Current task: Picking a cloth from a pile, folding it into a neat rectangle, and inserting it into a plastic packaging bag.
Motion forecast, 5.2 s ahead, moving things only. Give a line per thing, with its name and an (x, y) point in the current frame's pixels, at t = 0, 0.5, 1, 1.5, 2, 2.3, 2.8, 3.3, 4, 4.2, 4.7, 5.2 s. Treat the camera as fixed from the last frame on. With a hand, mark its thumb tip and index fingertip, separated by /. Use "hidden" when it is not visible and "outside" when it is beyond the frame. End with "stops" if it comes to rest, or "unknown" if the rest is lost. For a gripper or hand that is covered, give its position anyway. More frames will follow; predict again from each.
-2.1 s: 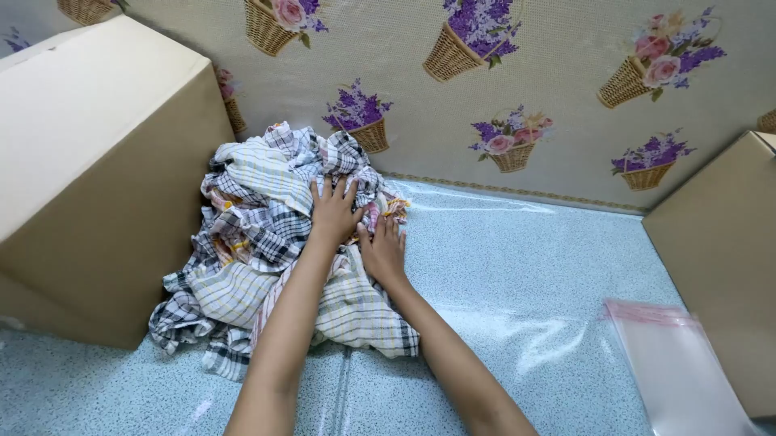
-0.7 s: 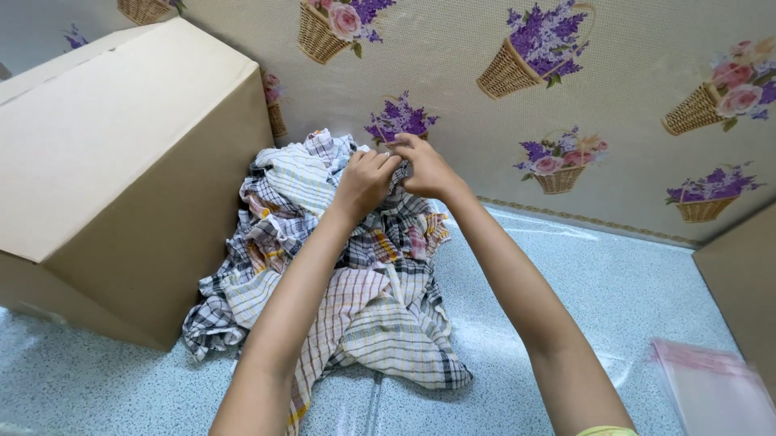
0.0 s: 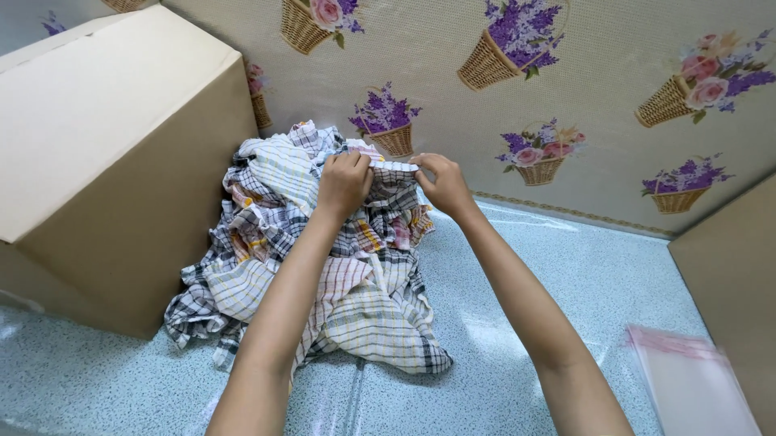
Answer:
black and white checkered cloth: (392, 185) (327, 169) (413, 172) (511, 207) (634, 243) (669, 252) (560, 279) (537, 280) (494, 252) (491, 257) (548, 165) (514, 264)
pink and yellow checkered cloth: (413, 222) (413, 222) (413, 222) (413, 222) (413, 222) (413, 222) (417, 193) (398, 186) (430, 199) stops
left hand: (370, 166)/(369, 166) (297, 129)/(297, 135) (400, 185)/(400, 156) (495, 218)/(491, 191) (615, 232)/(617, 219) (615, 205)/(625, 204) (432, 230)/(418, 205) (426, 207)/(426, 206) (469, 195)/(468, 191) (449, 205)/(448, 201) (477, 121)/(481, 118) (446, 294)/(448, 290)
right hand: (417, 170)/(410, 165) (344, 167)/(344, 156) (444, 156)/(427, 151) (569, 210)/(554, 198) (742, 234)/(720, 211) outside/(770, 216) (596, 228)/(593, 223) (542, 226)/(535, 224) (561, 225)/(558, 221) (569, 229)/(565, 226) (695, 166)/(672, 159) (601, 314)/(585, 320)

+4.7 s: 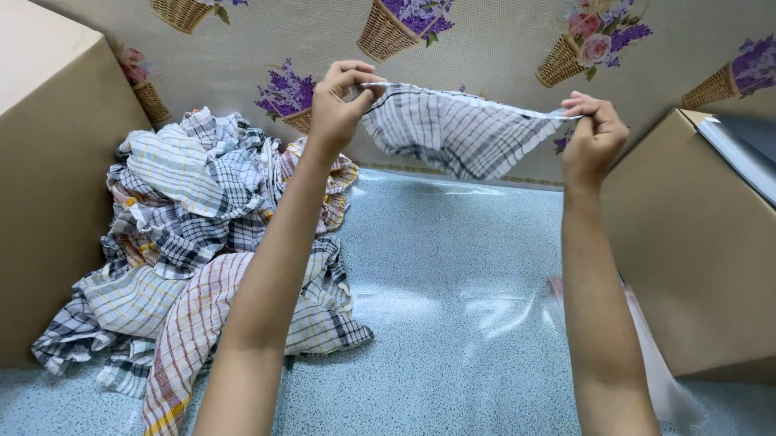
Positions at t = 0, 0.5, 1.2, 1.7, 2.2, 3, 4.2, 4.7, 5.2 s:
black and white checkered cloth: (455, 131) (440, 235) (437, 269) (426, 263) (424, 271) (429, 280) (430, 275) (427, 264) (428, 263)
left hand: (378, 90)/(381, 87) (375, 272)/(379, 269) (434, 201)/(429, 177) (403, 223)/(388, 204) (390, 220)/(386, 219) (390, 234)/(392, 223) (426, 250)/(409, 224) (412, 227)/(388, 206) (425, 226)/(421, 208)
right hand: (587, 119)/(565, 114) (522, 273)/(509, 280) (462, 187)/(464, 164) (435, 227)/(450, 213) (435, 232)/(447, 220) (468, 227)/(477, 219) (444, 233)/(458, 219) (464, 222)/(487, 216) (429, 225)/(435, 207)

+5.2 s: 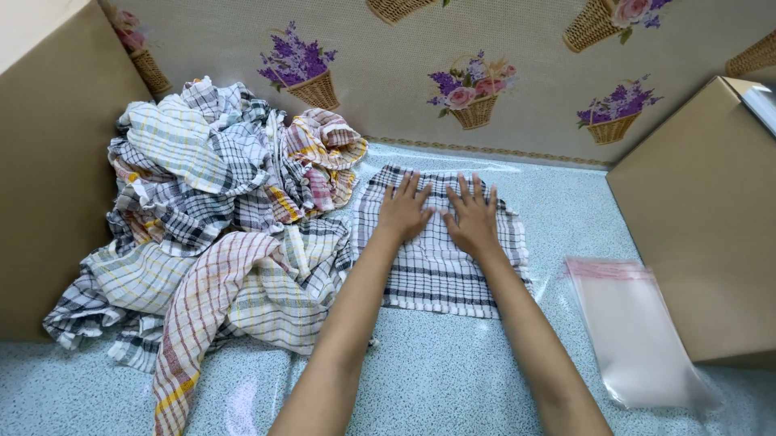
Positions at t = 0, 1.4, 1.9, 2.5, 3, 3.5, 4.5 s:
left hand: (435, 207)/(431, 188) (457, 210)/(441, 188) (402, 201)/(386, 183) (409, 208)/(397, 186) (409, 206)/(394, 185) (405, 196)/(392, 180) (656, 387)/(666, 365)
right hand: (439, 206)/(445, 187) (471, 213)/(488, 198) (447, 208)/(467, 190) (437, 204)/(450, 189) (470, 200)/(491, 189) (440, 203)/(455, 186) (461, 202)/(479, 185)

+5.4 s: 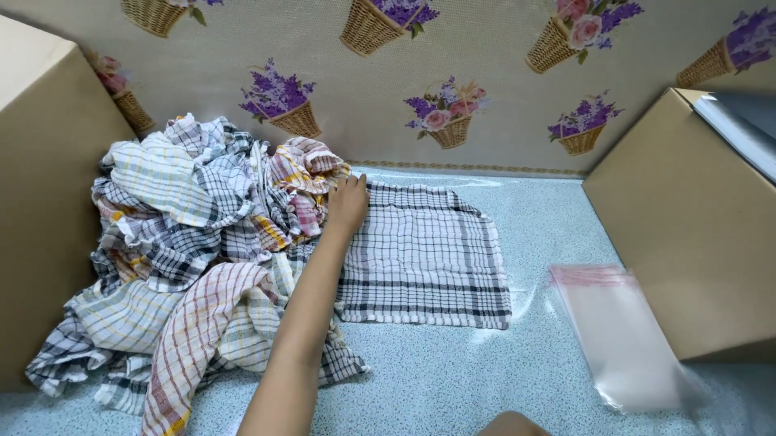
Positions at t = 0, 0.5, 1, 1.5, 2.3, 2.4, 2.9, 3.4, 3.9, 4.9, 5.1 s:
black and white checkered cloth: (422, 256) (415, 254) (421, 251) (426, 249) (429, 239) (431, 234) (433, 219) (430, 225) (426, 217) stops
left hand: (367, 193)/(364, 178) (366, 192)/(367, 187) (380, 194)/(378, 189) (384, 179)/(370, 183) (364, 168)/(363, 164) (360, 164)/(360, 161) (368, 188)/(366, 183) (363, 239)/(364, 235) (361, 242)/(359, 237) (350, 242)/(355, 239) (351, 242)/(354, 240)

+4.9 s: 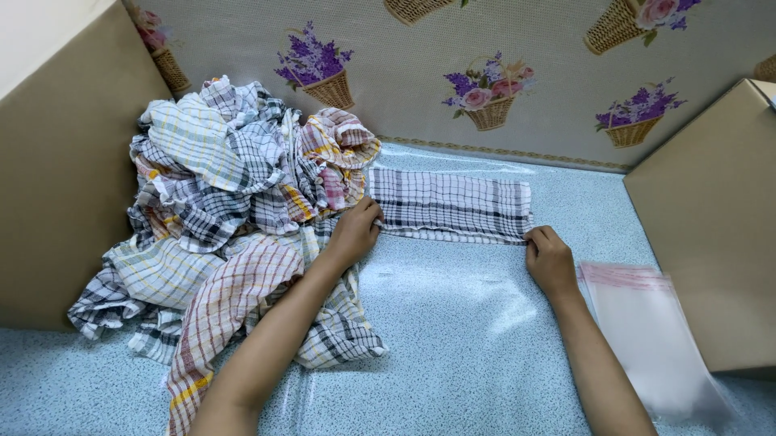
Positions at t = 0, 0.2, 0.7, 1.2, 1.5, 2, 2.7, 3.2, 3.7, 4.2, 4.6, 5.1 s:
left hand: (374, 226)/(380, 224) (375, 226)/(378, 224) (371, 227)/(376, 224) (370, 230)/(373, 226) (368, 228)/(374, 222) (369, 218)/(371, 218) (372, 226)/(372, 218) (370, 226)/(372, 218) (369, 219)/(371, 215) (367, 210)/(370, 208) (365, 186)/(363, 187) (368, 151)/(361, 163)
right hand: (533, 240)/(524, 240) (537, 239)/(529, 238) (535, 241)/(526, 242) (528, 242)/(526, 237) (530, 243)/(525, 236) (541, 237)/(535, 235) (540, 240)/(536, 235) (541, 241)/(533, 232) (533, 237)/(529, 237) (536, 230)/(536, 236) (558, 217)/(556, 225) (585, 182)/(583, 194)

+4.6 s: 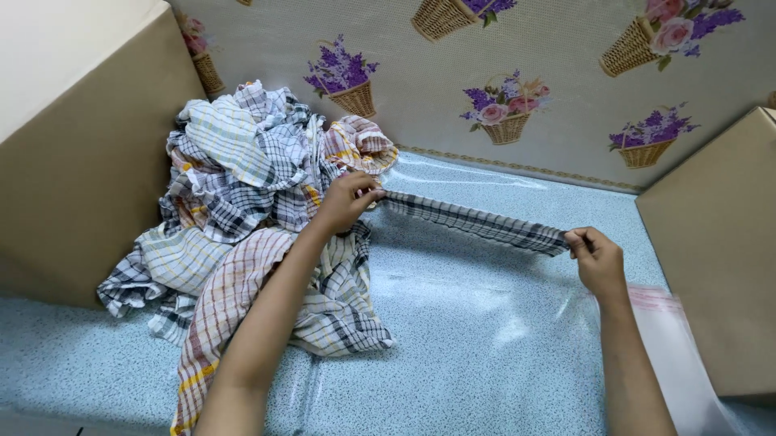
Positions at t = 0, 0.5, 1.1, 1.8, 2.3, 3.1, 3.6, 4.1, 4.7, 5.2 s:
black and white checkered cloth: (473, 223) (476, 210) (469, 216) (460, 239) (458, 240) (456, 234) (456, 236) (455, 236) (462, 239) (466, 241)
left hand: (382, 190)/(380, 190) (388, 156)/(380, 167) (380, 212)/(383, 215) (376, 237)/(371, 235) (377, 236)/(371, 234) (438, 255)/(432, 219) (439, 255)/(418, 209) (418, 214)/(403, 194) (420, 219)/(396, 193) (419, 220)/(423, 210)
right hand: (569, 231)/(566, 239) (596, 197)/(594, 208) (548, 259)/(549, 256) (540, 285)/(539, 280) (535, 287)/(536, 276) (451, 260)/(460, 228) (476, 247)/(499, 220) (480, 247)/(505, 220) (517, 232)/(540, 225) (534, 236)/(526, 226)

